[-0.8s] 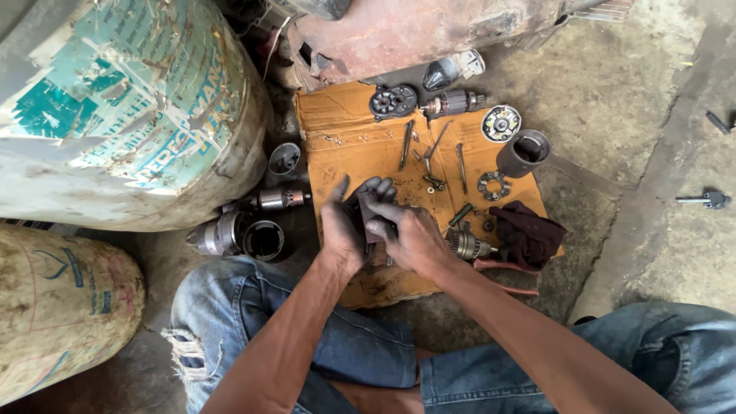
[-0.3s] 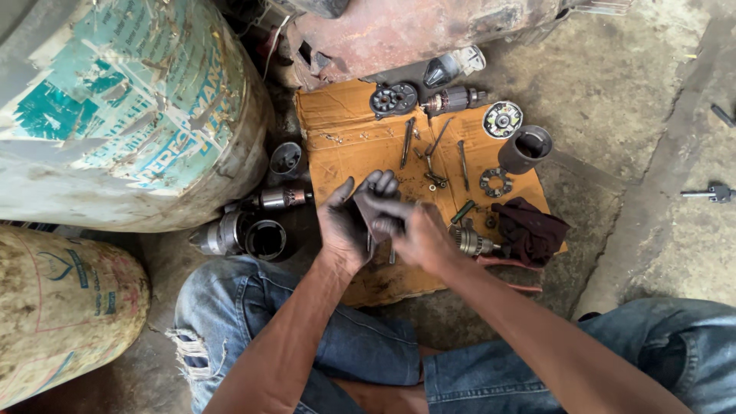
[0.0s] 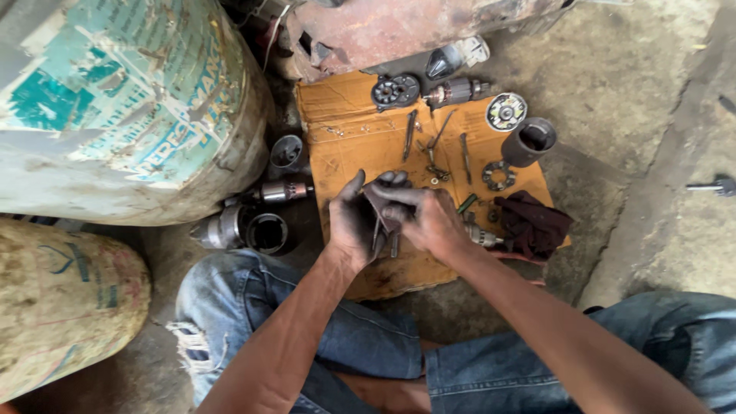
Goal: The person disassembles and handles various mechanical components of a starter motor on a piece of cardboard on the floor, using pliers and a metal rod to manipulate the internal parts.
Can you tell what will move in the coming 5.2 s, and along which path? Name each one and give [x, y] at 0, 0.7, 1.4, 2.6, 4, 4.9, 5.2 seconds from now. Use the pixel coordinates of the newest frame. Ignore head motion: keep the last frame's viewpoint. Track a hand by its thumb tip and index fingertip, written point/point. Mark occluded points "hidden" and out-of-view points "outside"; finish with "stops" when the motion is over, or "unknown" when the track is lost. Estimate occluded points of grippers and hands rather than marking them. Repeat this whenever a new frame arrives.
brown sandpaper piece: [377, 205] [372, 208] [373, 213] [372, 209] [402, 185] [381, 195] [382, 193]
long thin metal bolt: [377, 229] [381, 231] [384, 211] [388, 210] [375, 212] [385, 229] [387, 226]
left hand: [357, 162]/[394, 169] [344, 171]/[407, 181] [350, 173]/[401, 179] [359, 171]/[402, 180] [370, 181]/[394, 170] [339, 164]/[411, 171] [341, 164]/[411, 176]
right hand: [384, 217]/[372, 198] [385, 213]/[376, 199] [372, 220]/[377, 217] [380, 223]/[380, 213] [405, 191]/[404, 161] [382, 209]/[382, 192] [383, 207]/[382, 196]

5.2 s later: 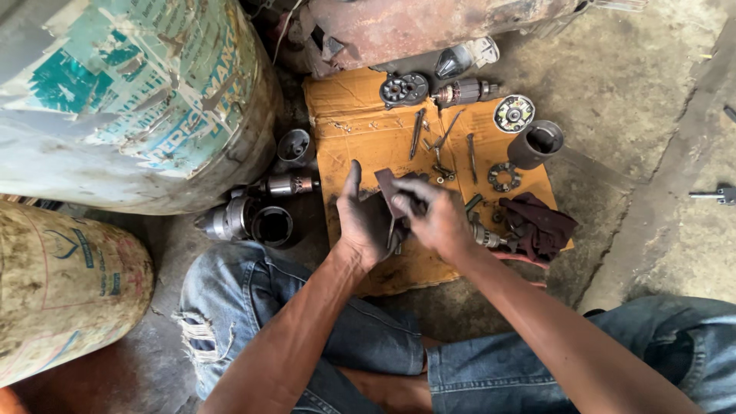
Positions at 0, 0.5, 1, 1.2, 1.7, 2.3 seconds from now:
brown sandpaper piece: [389, 192] [387, 194] [385, 195] [377, 211] stops
long thin metal bolt: [392, 225] [390, 226] [389, 228] [387, 203] stops
left hand: [350, 161]/[418, 176] [351, 163]/[410, 175] [357, 167]/[411, 177] [353, 168]/[402, 173] [348, 167]/[397, 168] [359, 163]/[418, 172]
right hand: [390, 205]/[388, 194] [388, 207]/[388, 194] [388, 209]/[388, 198] [384, 222]/[384, 213] [385, 222]/[385, 215] [390, 213]/[391, 211]

